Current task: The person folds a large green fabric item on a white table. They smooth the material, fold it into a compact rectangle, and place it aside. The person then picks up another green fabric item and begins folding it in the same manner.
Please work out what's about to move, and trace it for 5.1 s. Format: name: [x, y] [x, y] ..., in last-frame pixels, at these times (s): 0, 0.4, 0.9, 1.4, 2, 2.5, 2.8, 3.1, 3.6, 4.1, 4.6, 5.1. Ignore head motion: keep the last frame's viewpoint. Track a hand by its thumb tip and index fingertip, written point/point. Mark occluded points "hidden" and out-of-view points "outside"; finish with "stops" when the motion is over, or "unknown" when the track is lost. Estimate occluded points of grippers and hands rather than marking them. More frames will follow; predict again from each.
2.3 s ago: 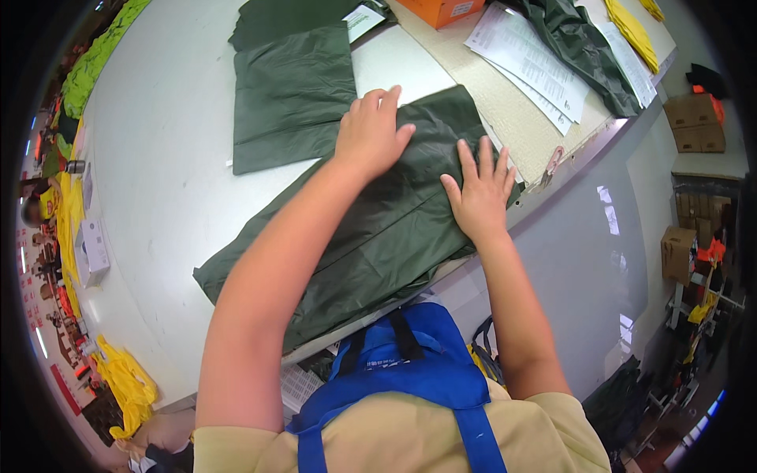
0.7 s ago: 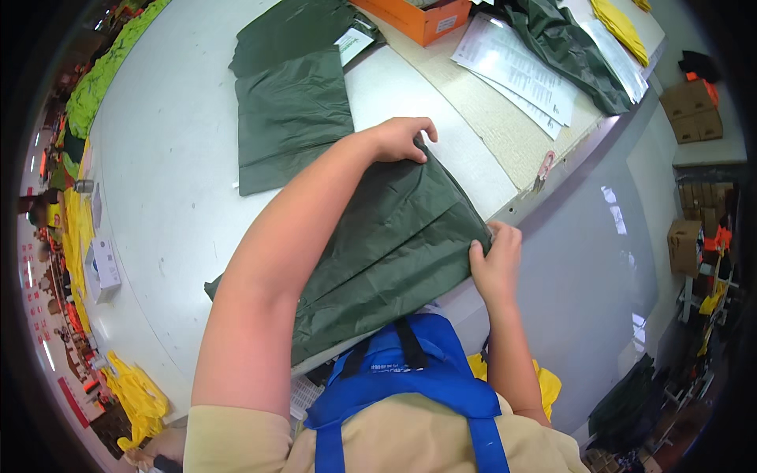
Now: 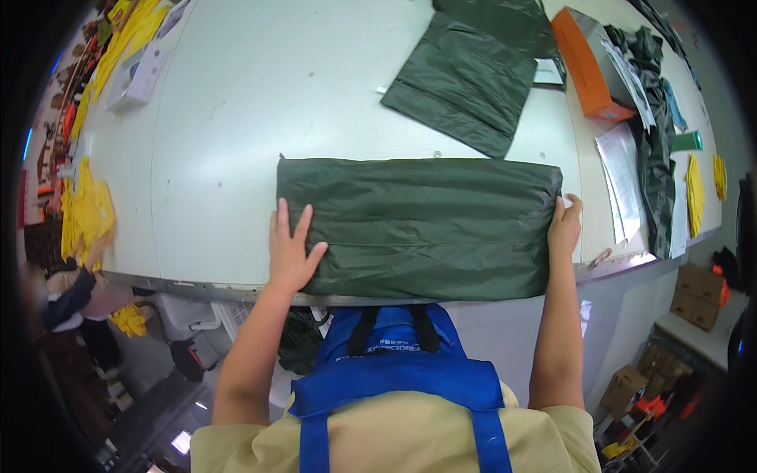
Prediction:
dark green rain garment: [420, 228] [410, 226] [420, 229] [507, 238] [502, 234] [430, 211] [423, 211] [415, 216] [395, 230] [346, 217] [310, 219] [310, 221]
flat dark green pouch: [461, 85] [461, 85] [461, 85] [461, 85] [461, 85] [461, 85] [461, 85] [461, 85] [461, 85] [461, 85] [434, 73] [345, 14]
left hand: [321, 243]/[308, 208] [331, 203]/[322, 172] [294, 235]/[288, 214] [465, 262]/[458, 210] [447, 247]/[441, 236] [403, 286]/[416, 254] [404, 277]/[403, 254] [400, 274]/[405, 256] [405, 280]/[403, 274] [350, 267]/[347, 248] [306, 268]/[299, 254] [305, 275]/[296, 261]
right hand: [560, 202]/[564, 201] [535, 192]/[542, 169] [483, 237]/[478, 194] [483, 234]/[464, 214] [566, 250]/[552, 246] [451, 266]/[447, 254] [523, 192]/[555, 158] [484, 212]/[473, 208] [451, 238]/[448, 211] [396, 234]/[403, 209] [484, 101]/[496, 96] [471, 72]/[487, 54]

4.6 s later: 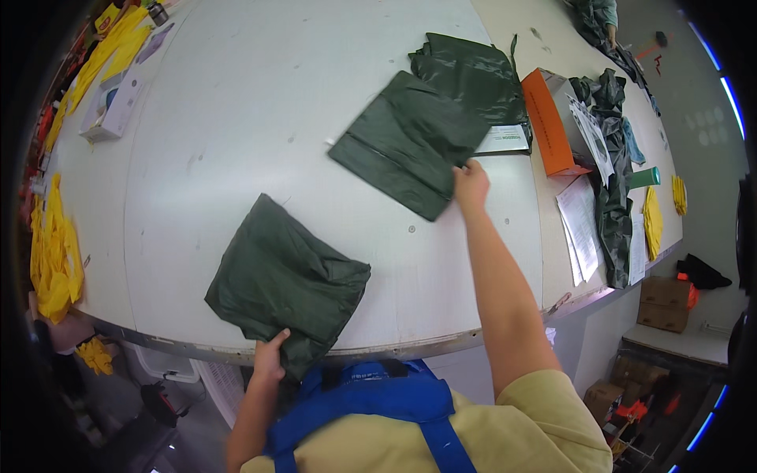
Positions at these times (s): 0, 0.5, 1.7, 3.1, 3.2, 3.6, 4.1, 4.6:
dark green rain garment: [287, 284] [287, 285] [287, 285] [334, 317] [306, 353] [348, 367] [534, 279] [455, 292]
flat dark green pouch: [408, 142] [329, 72] stops
dark green pouch with printed label: [475, 83] [477, 89] [424, 200] [447, 197] [447, 197] [447, 197] [448, 193] [442, 214]
left hand: [287, 332]/[278, 317] [287, 338]/[275, 323] [283, 335]/[277, 324] [276, 331]/[289, 311] [244, 304]/[240, 272] [311, 345]/[326, 330] [434, 242]/[447, 231] [414, 256]/[434, 244]
right hand: [453, 169]/[465, 163] [443, 140]/[459, 121] [381, 255]/[403, 212] [374, 345]/[354, 300] [371, 377]/[336, 332] [404, 401]/[392, 349] [545, 322]/[550, 293] [493, 315]/[495, 278]

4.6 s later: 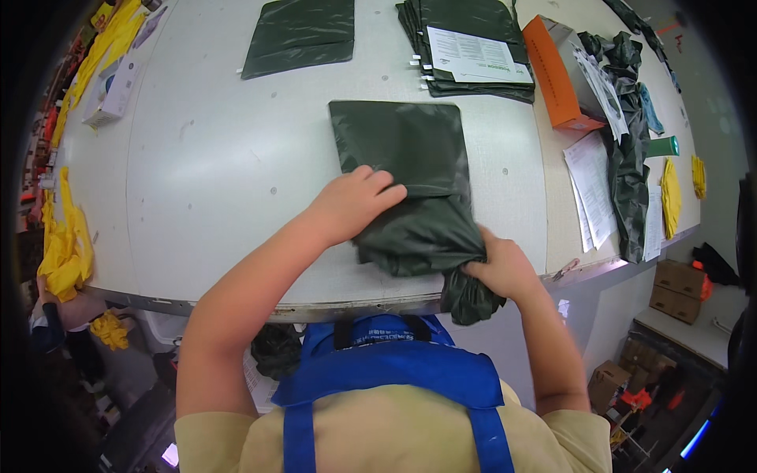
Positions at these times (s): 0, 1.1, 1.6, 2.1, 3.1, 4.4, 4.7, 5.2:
dark green rain garment: [428, 242] [401, 311] [416, 275] [436, 265] [431, 256] [401, 290] [408, 282] [413, 279]
dark green pouch with printed label: [402, 156] [360, 179] [419, 171] [438, 167] [439, 170] [410, 198] stops
left hand: [376, 203]/[396, 189] [429, 251]/[425, 247] [360, 221]/[343, 180] [368, 271]/[383, 232] [402, 285]/[412, 264] [412, 280]/[416, 241] [389, 278]/[397, 239] [395, 279]/[404, 249]
right hand: [469, 269]/[474, 229] [414, 266]/[420, 233] [440, 236]/[450, 205] [466, 217]/[461, 197] [449, 223]/[449, 205] [423, 250]/[422, 237] [446, 244]/[447, 241] [392, 199]/[399, 179]

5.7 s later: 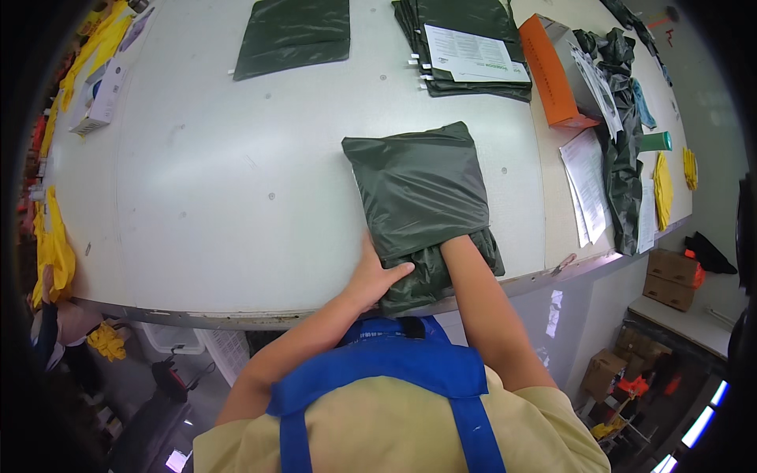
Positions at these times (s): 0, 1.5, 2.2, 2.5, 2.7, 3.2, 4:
dark green rain garment: [423, 274] [397, 291] [396, 303] [394, 288] [391, 235] [375, 262] [409, 271]
dark green pouch with printed label: [420, 193] [409, 205] [393, 225] [405, 213] [446, 214] [428, 267] [445, 271]
left hand: [403, 263]/[384, 223] [393, 280]/[392, 242] [358, 298]/[354, 261] [352, 271]/[353, 241] [332, 206]/[356, 200] [368, 226]/[362, 214] [395, 237]/[396, 235]
right hand: [403, 190]/[409, 170] [372, 223]/[375, 200] [434, 272]/[442, 261] [445, 266]/[452, 253] [436, 283]/[431, 276] [392, 210]/[395, 174] [417, 230]/[415, 201]

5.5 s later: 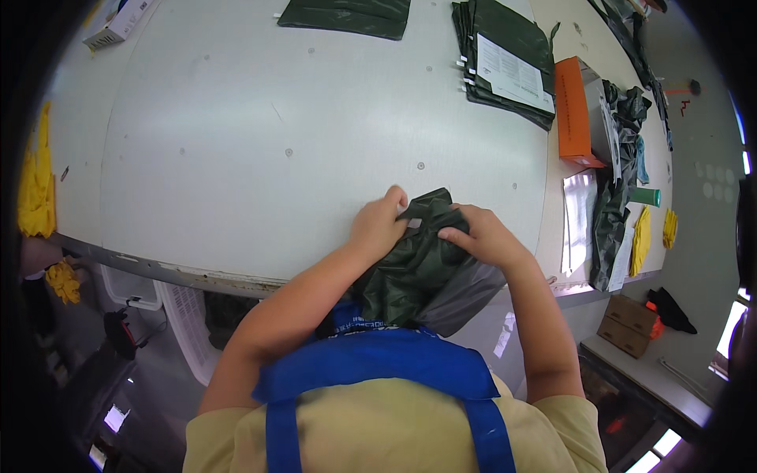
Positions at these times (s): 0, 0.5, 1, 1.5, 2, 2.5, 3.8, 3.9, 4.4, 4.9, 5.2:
dark green rain garment: [408, 270] [405, 273] [406, 281] [403, 279] [387, 262] [397, 229] [407, 225] [408, 223] [398, 210] [396, 203] [395, 196]
dark green pouch with printed label: [455, 281] [455, 271] [451, 270] [448, 267] [442, 255] [449, 229] [444, 231] [444, 232] [442, 223] [435, 215] [432, 218]
left hand: [402, 220]/[400, 206] [418, 202]/[425, 196] [427, 212]/[423, 210] [423, 215]/[418, 217] [354, 222]/[355, 214] [374, 194]/[372, 191] [374, 258]/[371, 251] [372, 257]/[369, 251] [365, 239]/[359, 235] [365, 251]/[360, 243] [360, 248]/[355, 238]
right hand: [441, 237]/[444, 218] [436, 220]/[436, 209] [436, 218]/[435, 204] [430, 201]/[439, 187] [421, 216]/[433, 192] [394, 272]/[385, 251] [388, 268]/[401, 246] [386, 265]/[399, 244] [380, 251]/[397, 224] [373, 256]/[390, 225] [372, 256]/[381, 207]

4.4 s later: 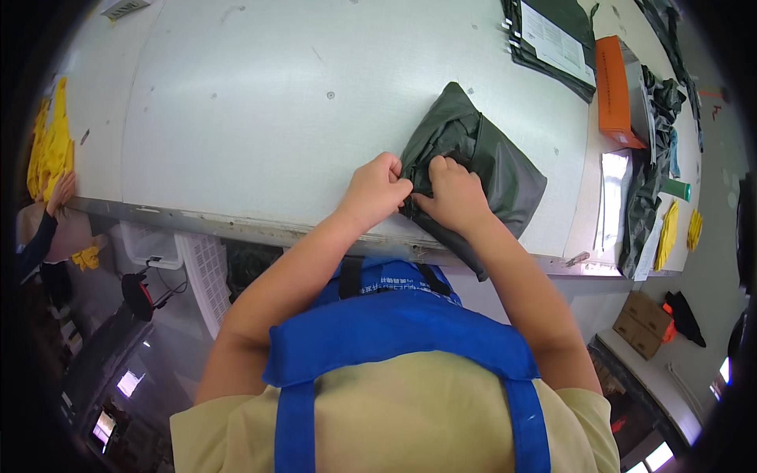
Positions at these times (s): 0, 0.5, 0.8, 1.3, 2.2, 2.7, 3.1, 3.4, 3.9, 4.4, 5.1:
dark green rain garment: [440, 160] [438, 152] [439, 142] [438, 133] [436, 133] hidden hidden hidden hidden hidden hidden
dark green pouch with printed label: [485, 175] [479, 167] [477, 167] [476, 169] [476, 173] [476, 173] [478, 177] [478, 183] [476, 183] [481, 168] [459, 189]
left hand: [406, 185]/[399, 181] [405, 198]/[400, 189] [400, 195]/[395, 184] [394, 174]/[389, 161] [413, 138]/[411, 125] [414, 179]/[412, 168] [419, 148]/[420, 136] [445, 173]/[445, 166] [441, 159]/[444, 151] [416, 158]/[412, 127] [404, 214]/[388, 184]
right hand: [419, 201]/[438, 175] [411, 206]/[431, 175] [411, 205]/[425, 151] [401, 196]/[415, 144] [403, 197]/[424, 133] [400, 194]/[428, 139] [424, 190]/[465, 144] [435, 178]/[457, 146] [398, 227]/[398, 222] [431, 180]/[440, 179] [470, 112]/[477, 117]

